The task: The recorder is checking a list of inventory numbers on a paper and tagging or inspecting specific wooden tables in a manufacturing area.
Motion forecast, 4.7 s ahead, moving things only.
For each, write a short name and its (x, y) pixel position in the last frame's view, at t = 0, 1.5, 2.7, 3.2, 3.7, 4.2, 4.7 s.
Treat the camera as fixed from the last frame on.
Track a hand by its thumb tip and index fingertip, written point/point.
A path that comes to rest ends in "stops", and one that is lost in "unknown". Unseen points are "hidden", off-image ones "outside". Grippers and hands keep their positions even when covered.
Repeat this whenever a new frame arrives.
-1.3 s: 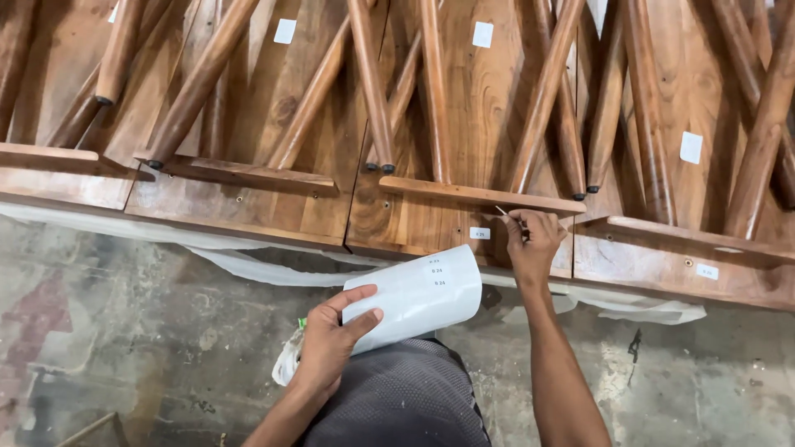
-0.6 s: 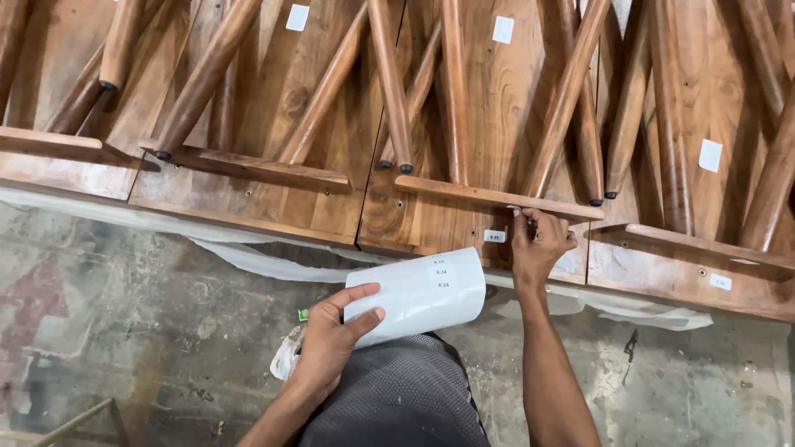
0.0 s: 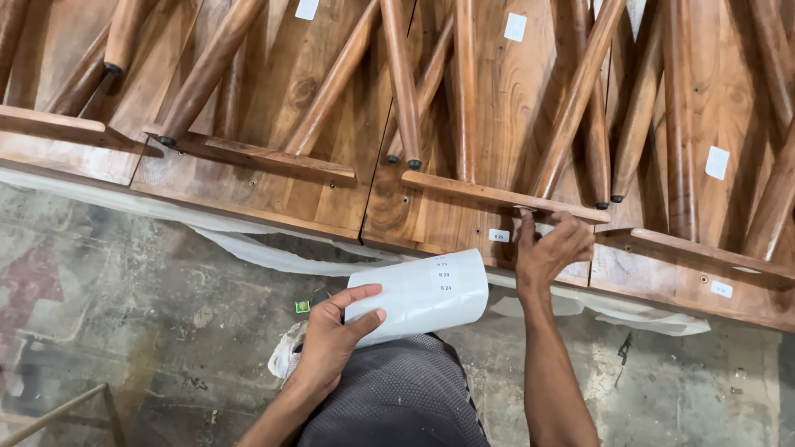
white label backing sheet: (419, 298) (411, 291) (397, 302) (320, 281) (230, 278) (211, 266) (74, 238)
small white number sticker: (446, 288) (440, 279) (422, 286) (359, 276) (268, 270) (261, 258) (269, 207)
small white number sticker: (443, 276) (436, 267) (416, 275) (350, 261) (257, 254) (233, 245) (102, 204)
small white number sticker: (442, 264) (432, 257) hidden hidden hidden (229, 236) (93, 197)
left hand: (384, 315)/(383, 290) (380, 308)/(379, 286) (361, 321)/(360, 298) (295, 322)/(284, 281) (190, 308)/(184, 268) (167, 300)/(166, 263) (51, 279)/(35, 246)
right hand: (524, 213)/(551, 217) (534, 213)/(547, 191) (508, 213)/(546, 199) (371, 280)/(375, 238) (290, 274)/(291, 253) (261, 263)/(262, 252) (275, 207)/(284, 192)

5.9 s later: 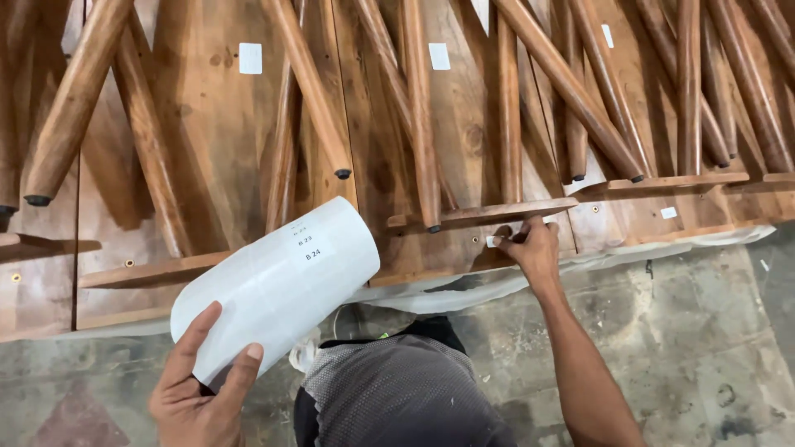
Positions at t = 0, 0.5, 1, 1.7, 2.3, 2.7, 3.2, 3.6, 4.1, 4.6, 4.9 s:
white label backing sheet: (276, 286) (271, 294) (306, 297) (399, 291) (410, 285) (416, 283) (381, 263) (389, 269) (393, 271) (395, 280) (390, 282)
small white number sticker: (313, 255) (310, 257) (347, 260) (441, 280) (457, 280) (468, 283) (509, 228) (507, 218) stops
small white number sticker: (306, 241) (302, 244) (340, 248) (434, 268) (452, 267) (452, 263) (415, 244) (424, 246) (427, 249) (429, 255) (425, 256)
small white number sticker: (299, 231) (296, 234) (334, 238) (425, 256) (445, 255) (446, 250) (410, 232) (417, 233) (421, 236) (423, 244) (418, 245)
small white number sticker: hidden hidden hidden hidden (438, 247) (441, 243) (405, 222) (411, 224) (417, 227) (418, 235) (413, 236)
left hand: (254, 349)/(218, 311) (246, 352)/(208, 311) (277, 347)/(248, 301) (364, 341)/(343, 282) (379, 338)/(374, 283) (381, 330)/(377, 273) (358, 320)/(346, 265) (366, 322)/(353, 265) (370, 325)/(359, 268) (369, 330)/(359, 276) (368, 335)/(357, 282)
right hand: (508, 235)/(522, 230) (499, 271)/(493, 238) (502, 267)/(500, 236) (480, 291)/(475, 240) (467, 288)/(467, 267) (467, 287)/(472, 276) (510, 235)/(523, 227) (508, 219)/(541, 211) (508, 220)/(541, 209) (498, 219)/(529, 200) (518, 214)/(530, 195)

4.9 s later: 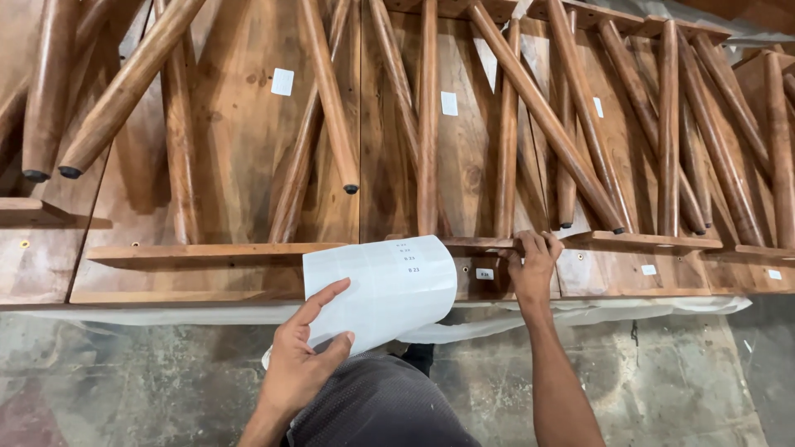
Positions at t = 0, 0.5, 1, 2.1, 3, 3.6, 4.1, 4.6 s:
white label backing sheet: (379, 289) (370, 295) (361, 307) (359, 306) (345, 314) (328, 325) (353, 350) (387, 378)
small white number sticker: (414, 269) (403, 274) (393, 278) (391, 279) (376, 284) (362, 296) (381, 317) (425, 363)
small white number sticker: (409, 258) (399, 265) (387, 270) (384, 270) (369, 276) (354, 287) (385, 317) (417, 348)
small white number sticker: (405, 250) (394, 256) hidden hidden hidden hidden hidden (409, 338)
left hand: (350, 337)/(347, 286) (343, 343)/(340, 292) (334, 347)/(331, 295) (332, 348)/(331, 297) (318, 355)/(317, 299) (298, 367)/(299, 313) (321, 400)/(316, 342) (363, 446)/(362, 411)
right hand: (505, 253)/(517, 236) (503, 255)/(518, 237) (477, 257)/(519, 239) (482, 259)/(519, 241) (493, 255)/(519, 240) (481, 258)/(517, 238) (512, 258)/(514, 234) (447, 381)/(451, 317)

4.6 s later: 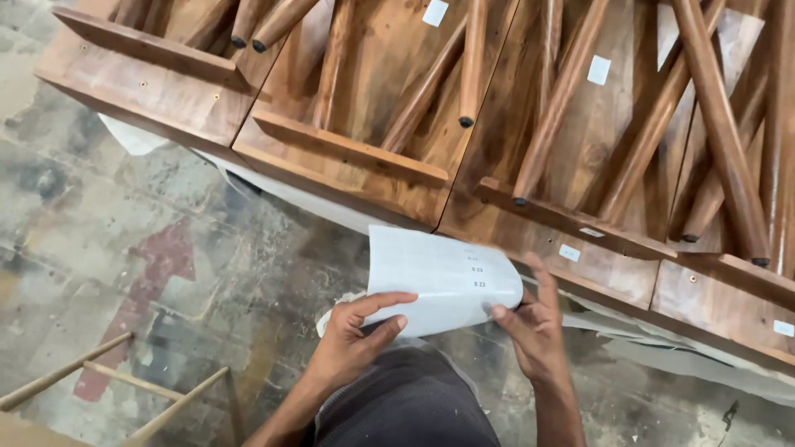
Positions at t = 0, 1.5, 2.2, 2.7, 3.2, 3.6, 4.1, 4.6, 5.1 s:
white label backing sheet: (441, 283) (182, 243) (202, 155) (194, 128) (146, 113) (118, 115) (135, 128) (188, 168) (197, 181)
small white number sticker: (479, 284) (295, 245) (355, 170) (361, 176) stops
small white number sticker: (477, 269) (219, 235) (243, 154) (234, 138) (186, 131) (154, 135) (166, 144) (215, 189) (244, 207)
small white number sticker: (473, 258) (210, 222) (235, 138) (229, 121) (183, 114) (152, 117) (166, 127) (218, 175) (230, 184)
left hand: (403, 322)/(412, 297) (159, 273)/(166, 241) (175, 178)/(180, 155) (156, 147)/(170, 126) (102, 127)/(125, 108) (75, 128)/(98, 108) (91, 143)/(111, 119) (127, 171)/(150, 148) (140, 184)/(164, 161)
right hand: (494, 311)/(519, 260) (299, 252)/(305, 242) (356, 167)/(380, 169) (350, 214)/(357, 166) (329, 192)/(339, 147) (349, 216)/(365, 192) (289, 209)/(305, 183) (231, 206)/(247, 186) (245, 216)/(251, 204)

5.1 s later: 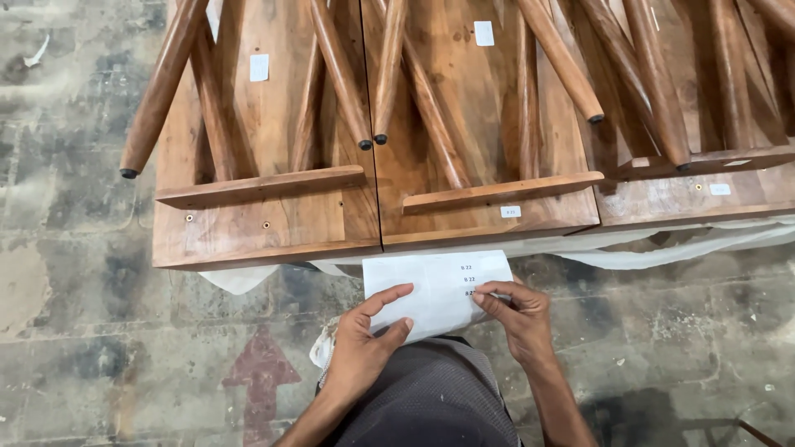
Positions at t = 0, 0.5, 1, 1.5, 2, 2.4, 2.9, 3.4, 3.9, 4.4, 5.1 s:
white label backing sheet: (435, 292) (428, 289) (429, 291) (437, 292) (436, 291) (435, 290) (430, 293) (423, 294) (415, 299) (418, 303) (423, 313)
small white number sticker: (471, 293) (521, 226) (519, 195) stops
small white number sticker: (470, 279) (458, 276) (460, 276) (466, 278) (465, 277) (465, 276) (461, 279) (453, 279) (443, 282) (446, 285) (449, 294)
left hand: (410, 322)/(412, 289) (406, 321)/(404, 290) (412, 325)/(407, 292) (418, 325)/(413, 293) (417, 325)/(412, 293) (415, 322)/(412, 291) (410, 325)/(408, 294) (404, 328)/(402, 297) (396, 332)/(392, 302) (399, 337)/(396, 306) (404, 347)/(400, 316)
right hand: (478, 301)/(481, 288) (526, 231)/(536, 224) (523, 198)/(551, 191) (526, 194)/(555, 192) (527, 190)/(571, 182) (528, 193)/(550, 175) (533, 197)/(547, 175) (515, 204)/(552, 172) (532, 194)/(546, 173) (506, 201)/(551, 174) (545, 194)/(551, 168)

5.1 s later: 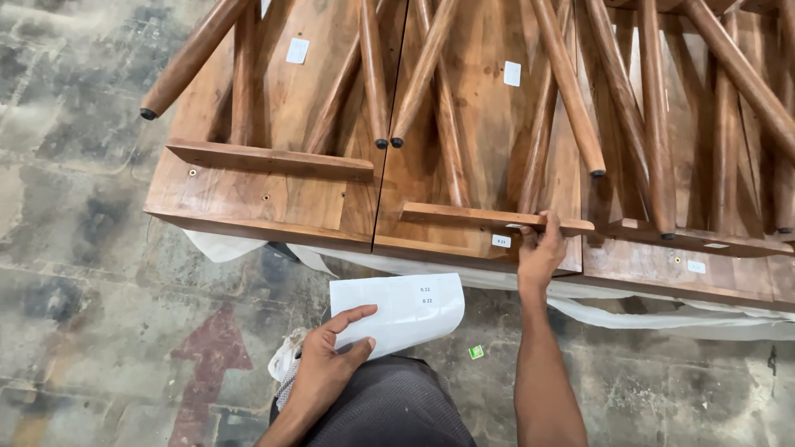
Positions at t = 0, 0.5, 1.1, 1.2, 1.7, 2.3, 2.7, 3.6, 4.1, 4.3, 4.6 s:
white label backing sheet: (397, 313) (410, 329) (375, 330) (356, 323) (208, 304) (133, 305) (145, 283) (102, 228) (41, 191) (36, 193) (29, 196)
small white number sticker: (427, 300) (438, 318) (404, 316) (389, 312) (256, 300) (182, 292) (215, 274) (284, 210) (289, 208) (281, 205) (281, 205)
left hand: (372, 342)/(375, 311) (386, 360)/(388, 329) (348, 367)/(347, 334) (326, 364)/(328, 331) (162, 350)/(171, 321) (86, 350)/(94, 319) (90, 327)/(100, 296) (80, 260)/(82, 235) (7, 228)/(17, 204) (1, 227)/(11, 203) outside/(7, 201)
right hand: (535, 232)/(546, 209) (499, 225)/(543, 215) (508, 250)/(540, 228) (450, 287)/(481, 247) (267, 307)/(269, 281) (192, 298)/(195, 274) (207, 281)/(209, 263) (280, 204)/(293, 188) (285, 203)/(306, 193) (281, 225)/(276, 192) (282, 231)/(281, 195)

